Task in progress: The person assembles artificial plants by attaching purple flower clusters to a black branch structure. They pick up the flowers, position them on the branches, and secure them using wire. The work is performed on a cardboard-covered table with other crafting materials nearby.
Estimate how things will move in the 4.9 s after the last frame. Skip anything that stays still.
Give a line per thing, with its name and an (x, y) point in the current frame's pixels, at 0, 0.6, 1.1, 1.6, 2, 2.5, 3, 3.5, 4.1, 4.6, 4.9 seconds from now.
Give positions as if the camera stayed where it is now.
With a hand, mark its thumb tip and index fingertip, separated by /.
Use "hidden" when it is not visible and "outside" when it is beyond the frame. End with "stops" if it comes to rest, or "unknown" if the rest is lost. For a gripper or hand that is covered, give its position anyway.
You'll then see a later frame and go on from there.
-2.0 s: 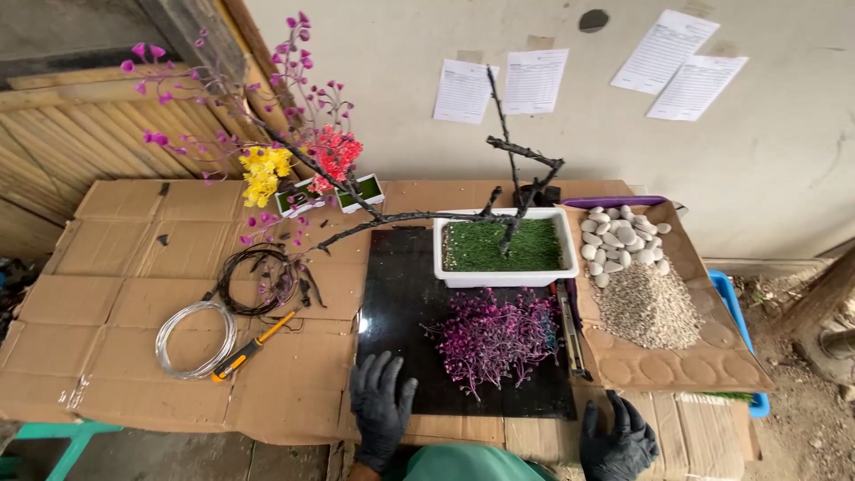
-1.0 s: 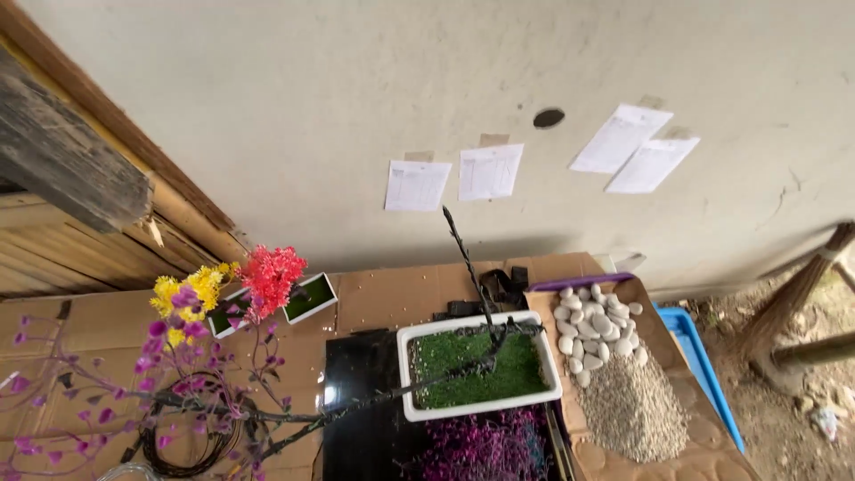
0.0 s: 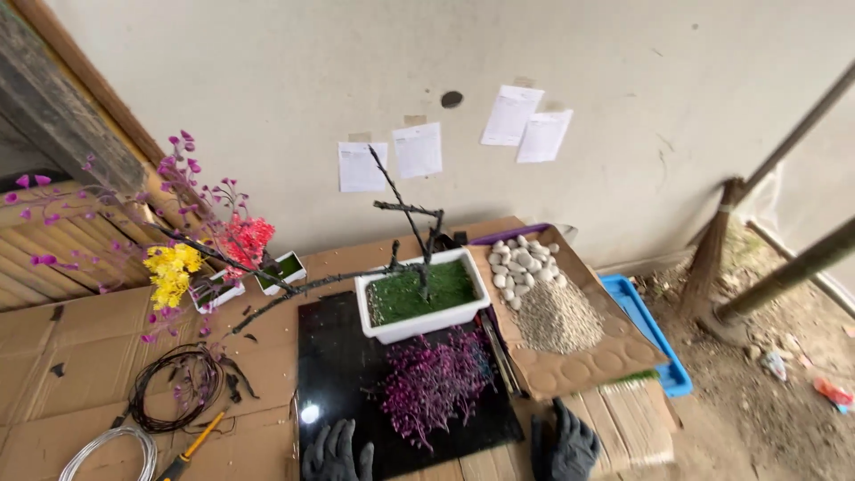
pile of purple flower sprigs: (433, 382) (433, 382) (433, 382) (433, 382) (438, 374) (422, 384) (431, 385) (432, 393) (418, 397) stops
left hand: (370, 443)/(351, 419) (373, 451)/(356, 432) (370, 448)/(343, 423) (356, 456)/(347, 433) (444, 421)/(419, 373) (381, 394)/(378, 386) (385, 384)/(375, 361) (396, 395)/(406, 383) (399, 421)/(400, 413) (419, 465)/(422, 464) (426, 476)/(430, 478)

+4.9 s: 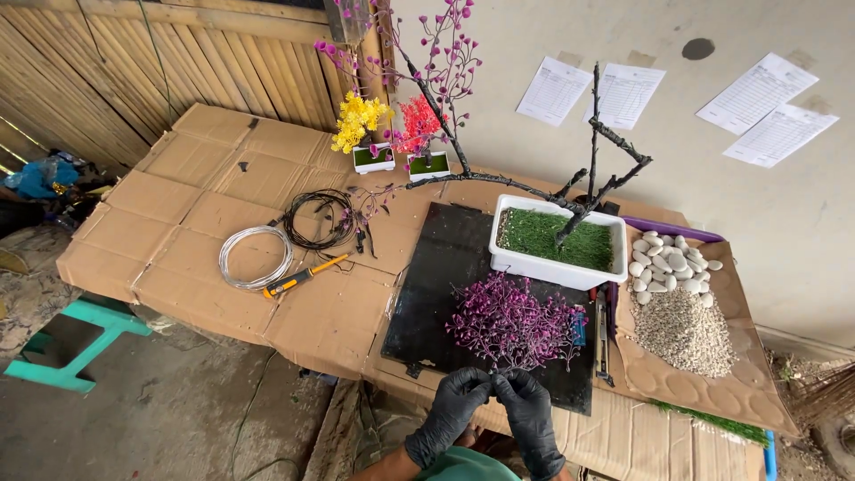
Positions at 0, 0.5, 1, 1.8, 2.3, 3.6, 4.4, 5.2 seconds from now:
purple flower sprig: (497, 361) (497, 368) (482, 364) (479, 357) (467, 359) (352, 309) (382, 308) (405, 293)
left hand: (492, 384)/(495, 388) (482, 395)/(485, 393) (488, 385)/(491, 383) (488, 380)/(490, 372) (488, 384)/(489, 380) (401, 318)/(403, 317) (424, 330)/(427, 322) (436, 323)/(438, 317)
right hand: (496, 379)/(494, 377) (488, 387)/(485, 391) (485, 383)/(488, 367) (499, 388)/(499, 383) (497, 393)/(499, 388) (538, 380)/(546, 365) (529, 376)/(556, 360) (534, 373)/(553, 360)

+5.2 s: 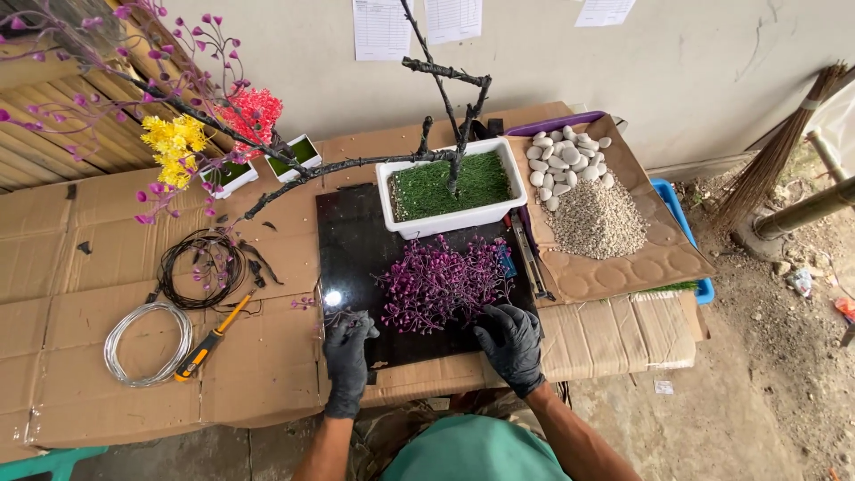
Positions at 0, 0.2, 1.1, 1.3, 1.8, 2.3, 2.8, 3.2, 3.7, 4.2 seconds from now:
right hand: (476, 327)/(488, 308) (480, 324)/(488, 306) (480, 177)/(474, 166) (470, 178)/(468, 161) (445, 188)/(452, 175) (439, 197)/(451, 184) (433, 197)/(446, 183) (434, 200)/(445, 179) (438, 193)/(448, 178) (435, 211)/(435, 207)

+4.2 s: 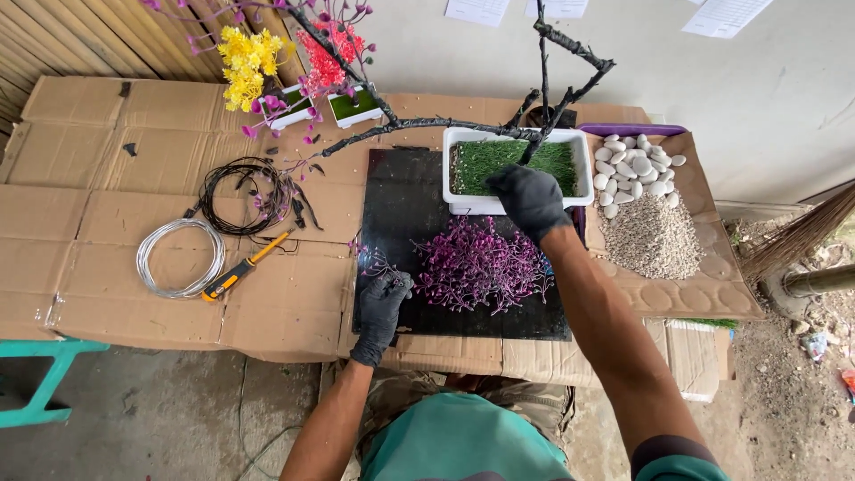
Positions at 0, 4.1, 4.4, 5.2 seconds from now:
purple flower sprig: (370, 258) (343, 267) (348, 269) (372, 271)
left hand: (407, 282)/(405, 276) (387, 278)/(383, 273) (394, 277)/(391, 269) (415, 293)/(403, 280)
right hand: (495, 192)/(496, 187) (537, 393)/(532, 379) (481, 346)/(476, 330) (415, 296)/(417, 290)

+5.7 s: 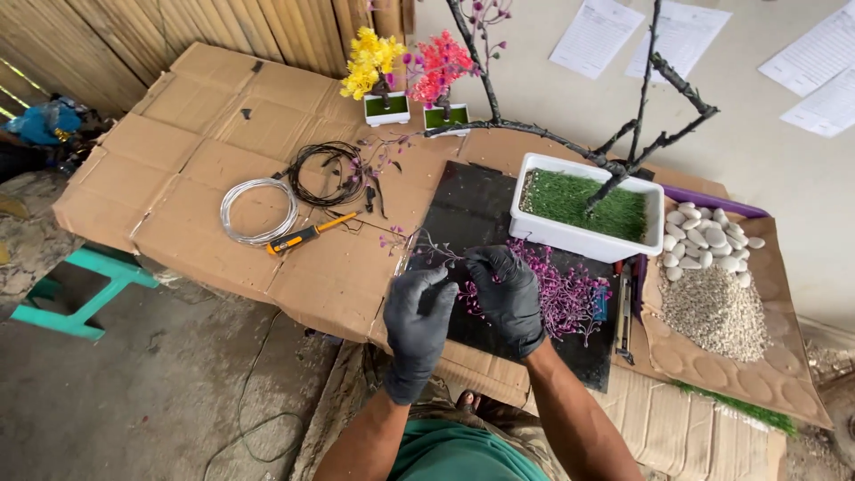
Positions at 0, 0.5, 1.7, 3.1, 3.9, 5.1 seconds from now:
purple flower sprig: (417, 246) (423, 247) (378, 146) (370, 153) stops
left hand: (457, 284)/(448, 274) (446, 249)/(446, 244) (438, 139)/(434, 133) (442, 138)/(434, 134) (436, 146)/(433, 139) (436, 148)/(429, 140)
right hand: (473, 258)/(471, 253) (452, 244)/(456, 237) (458, 126)/(453, 124) (461, 127)/(454, 125) stops

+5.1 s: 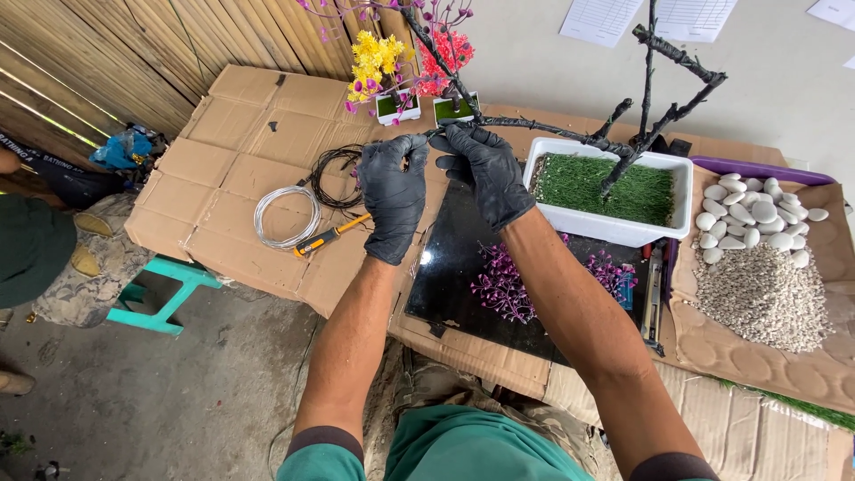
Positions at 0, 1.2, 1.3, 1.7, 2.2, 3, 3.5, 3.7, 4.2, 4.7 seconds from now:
purple flower sprig: (363, 160) (360, 166) (361, 165) (360, 166) (359, 168) (363, 161) (355, 159) (353, 157) (352, 147) (359, 172)
left hand: (428, 146)/(420, 139) (428, 142)/(415, 135) (427, 142)/(419, 138) (426, 143)/(420, 141) (428, 141)/(422, 141) (433, 134)/(424, 139) (434, 134)/(423, 137) stops

